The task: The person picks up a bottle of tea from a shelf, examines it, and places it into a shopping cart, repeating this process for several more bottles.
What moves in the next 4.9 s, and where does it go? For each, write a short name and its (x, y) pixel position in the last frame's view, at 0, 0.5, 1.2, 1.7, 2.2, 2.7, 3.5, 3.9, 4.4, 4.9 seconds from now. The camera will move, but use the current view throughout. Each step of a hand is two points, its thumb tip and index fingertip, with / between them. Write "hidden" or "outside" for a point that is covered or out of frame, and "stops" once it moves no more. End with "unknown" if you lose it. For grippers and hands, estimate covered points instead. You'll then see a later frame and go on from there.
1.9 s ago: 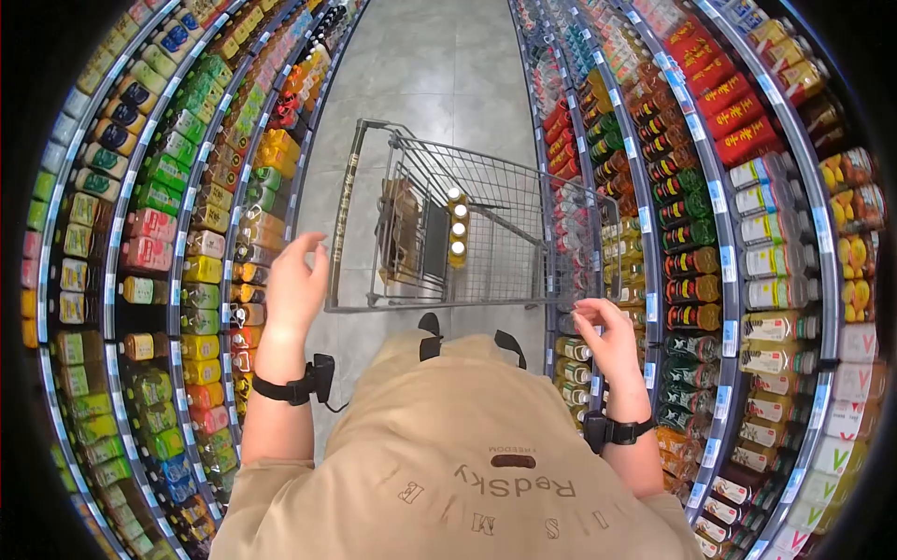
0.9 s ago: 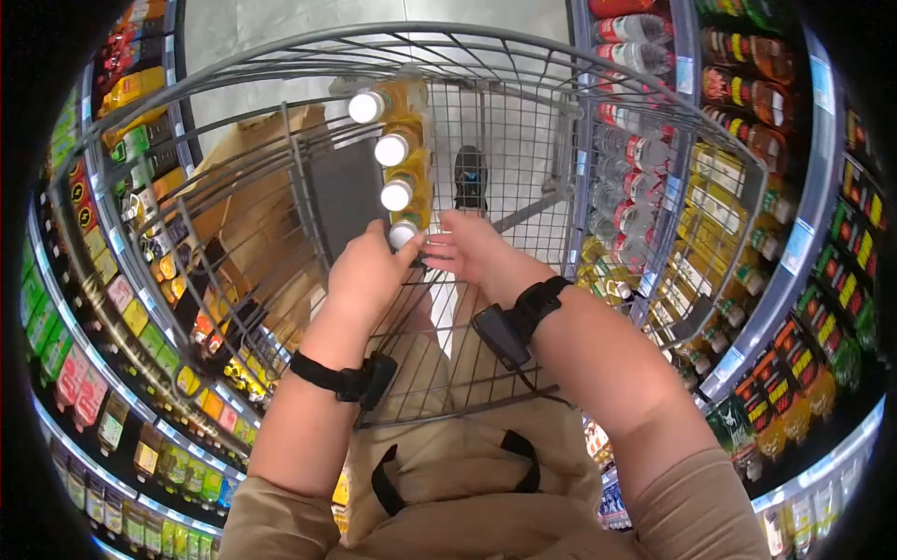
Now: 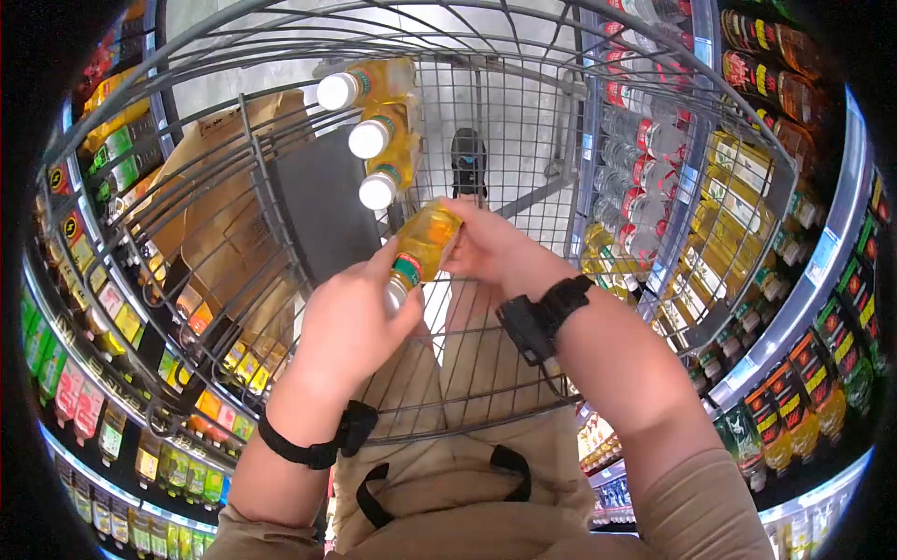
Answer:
yellow tea bottle with white cap: (421, 246) (350, 535) outside outside outside outside (734, 552) (739, 559) stops
left hand: (410, 298)/(389, 248) (258, 536)/(215, 497) outside outside outside outside outside outside outside outside
right hand: (442, 198)/(427, 215) (474, 486)/(420, 454) outside outside outside (710, 553)/(730, 548) (723, 539)/(737, 529) (727, 543)/(745, 532) (692, 556)/(706, 556) (652, 552)/(660, 553)

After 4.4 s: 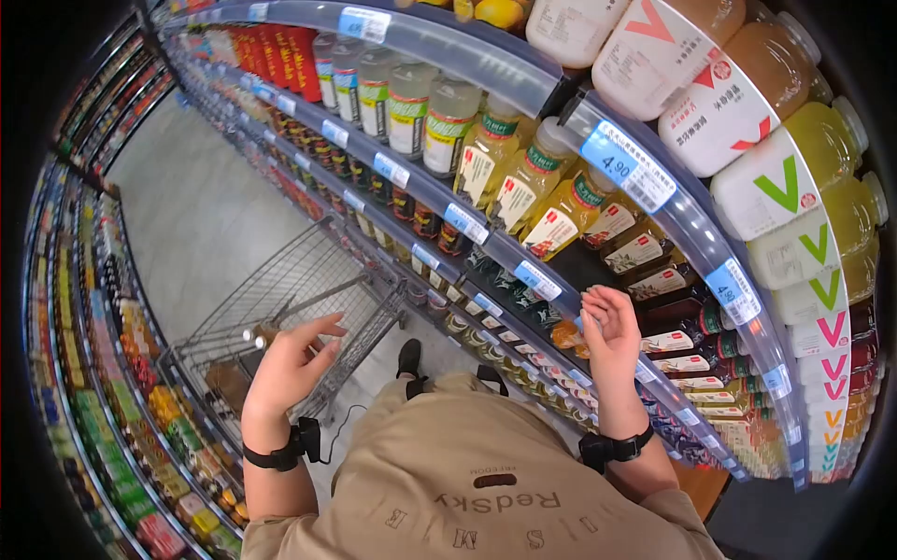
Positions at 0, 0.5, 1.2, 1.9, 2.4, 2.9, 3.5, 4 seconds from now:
yellow tea bottle with white cap: (271, 344) (271, 344) (271, 344) (271, 344) (271, 344) (279, 354) stops
left hand: (333, 349)/(339, 318) (339, 485)/(332, 460) (250, 525)/(239, 509) (220, 456)/(218, 443) (261, 367)/(253, 363) (281, 353)/(277, 360) stops
right hand: (579, 316)/(594, 290) (544, 380)/(542, 368) (344, 419)/(335, 406) (271, 402)/(266, 391) (272, 343)/(279, 347) (286, 346)/(287, 357) stops

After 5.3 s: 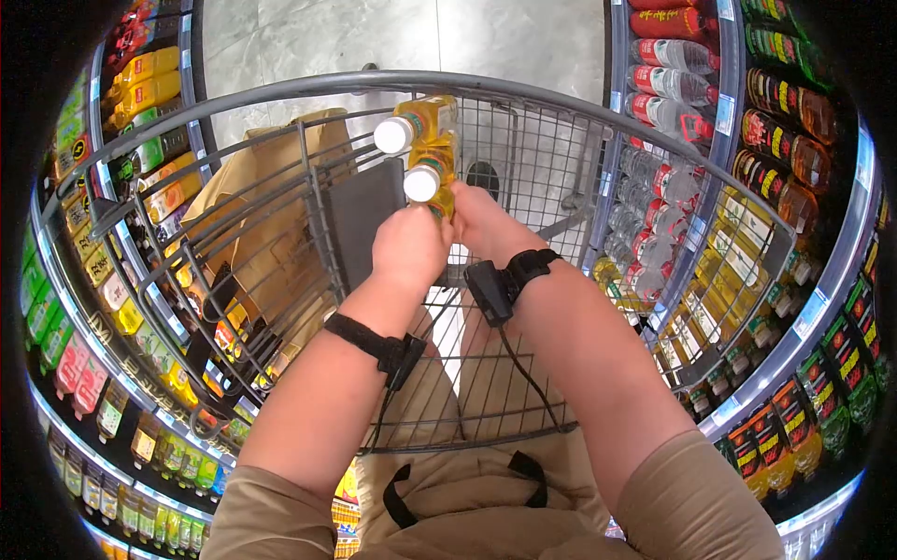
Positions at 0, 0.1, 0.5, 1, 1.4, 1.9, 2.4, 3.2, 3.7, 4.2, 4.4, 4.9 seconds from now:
yellow tea bottle with white cap: (440, 213) (440, 212) (440, 213) (438, 209) (438, 299) outside outside outside outside outside outside outside
left hand: (447, 226)/(424, 228) (446, 225)/(423, 227) (446, 227)/(423, 227) (442, 227)/(420, 228) (432, 333)/(410, 302) outside outside outside outside outside outside outside
right hand: (442, 179)/(427, 186) (444, 180)/(428, 186) (443, 180)/(427, 187) (442, 179)/(424, 189) (471, 233)/(460, 233) outside outside outside outside outside outside outside/(705, 554)

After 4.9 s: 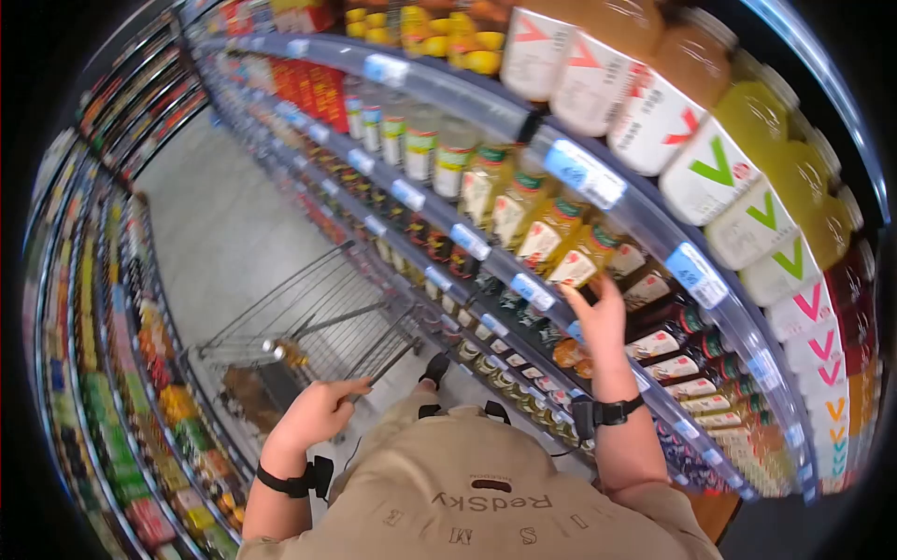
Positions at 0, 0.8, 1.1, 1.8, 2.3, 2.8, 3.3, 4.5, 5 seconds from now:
yellow tea bottle with white cap: (290, 356) (290, 356) (290, 356) (290, 356) (289, 354) (295, 354) (266, 361) (462, 476) (598, 416)
left hand: (340, 408)/(364, 384) (221, 452)/(228, 430) (189, 448)/(190, 431) (258, 367)/(254, 370) (287, 348)/(283, 359) (290, 350)/(288, 360) (257, 356)/(256, 362) (476, 487)/(465, 453) (557, 440)/(574, 388)
right hand: (562, 289)/(583, 267) (501, 322)/(510, 306) (331, 318)/(333, 308) (269, 332)/(276, 333) (289, 346)/(292, 357) (299, 348)/(298, 357) (280, 355)/(283, 359) (468, 494)/(479, 458) (566, 438)/(596, 398)

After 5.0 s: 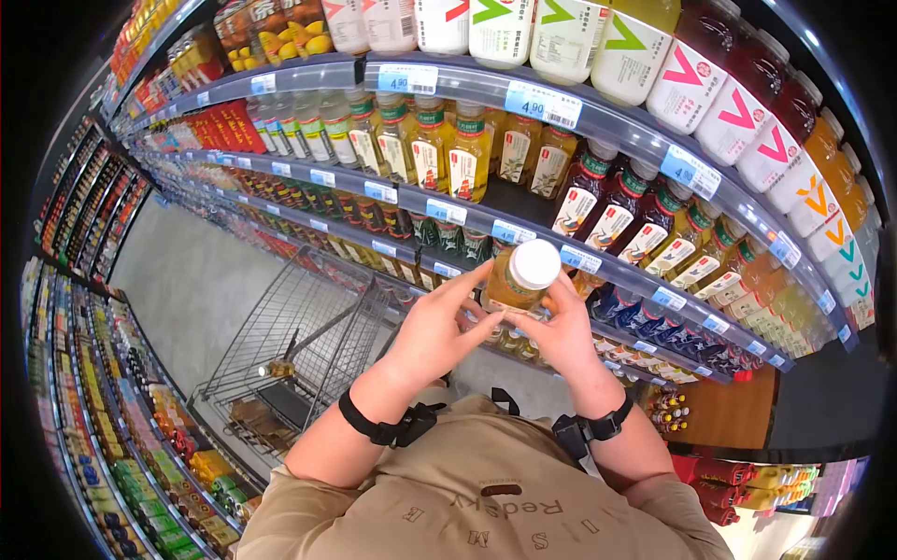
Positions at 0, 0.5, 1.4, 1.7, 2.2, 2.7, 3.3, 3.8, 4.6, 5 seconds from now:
yellow tea bottle with white cap: (520, 280) (517, 184) (508, 198) (507, 187) (506, 170) stops
left hand: (493, 322)/(486, 262) (482, 228)/(489, 164) (446, 211)/(464, 196) (425, 217)/(443, 202) (384, 259)/(394, 242) (366, 409)/(372, 386) (258, 468)/(250, 449) (212, 486)/(207, 475) (261, 373)/(254, 378) (270, 362)/(266, 370)
right hand: (504, 319)/(521, 270) (513, 214)/(527, 173) (512, 219)/(520, 200) (505, 211)/(521, 189) (546, 282)/(545, 253) (552, 392)/(548, 374) (418, 378)/(410, 362) (255, 406)/(248, 396) (274, 365)/(268, 353) (282, 369)/(275, 364)

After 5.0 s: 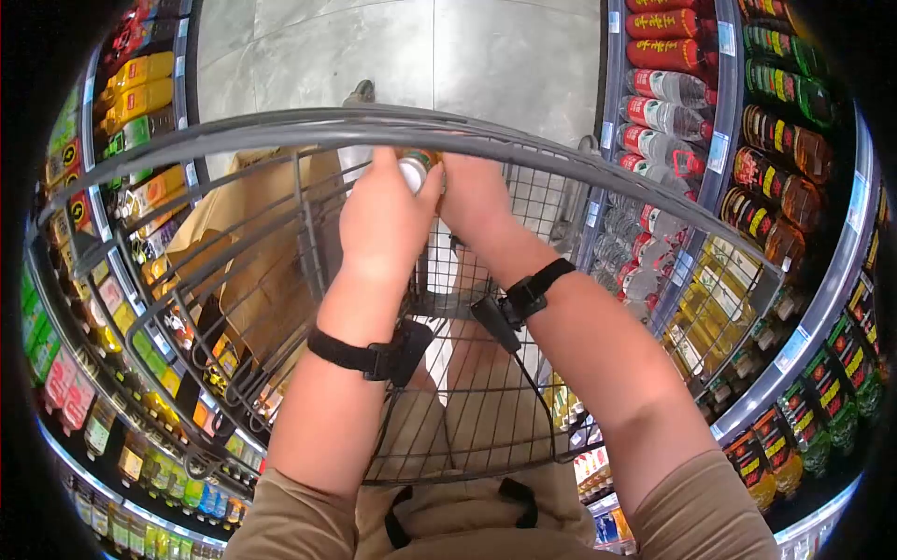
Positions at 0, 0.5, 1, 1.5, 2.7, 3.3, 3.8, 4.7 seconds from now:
yellow tea bottle with white cap: (416, 169) (482, 282) outside outside outside outside outside outside
left hand: (436, 174)/(399, 156) (494, 314)/(465, 287) outside outside outside outside outside outside
right hand: (431, 181)/(429, 148) (483, 312)/(494, 256) outside outside outside outside outside outside

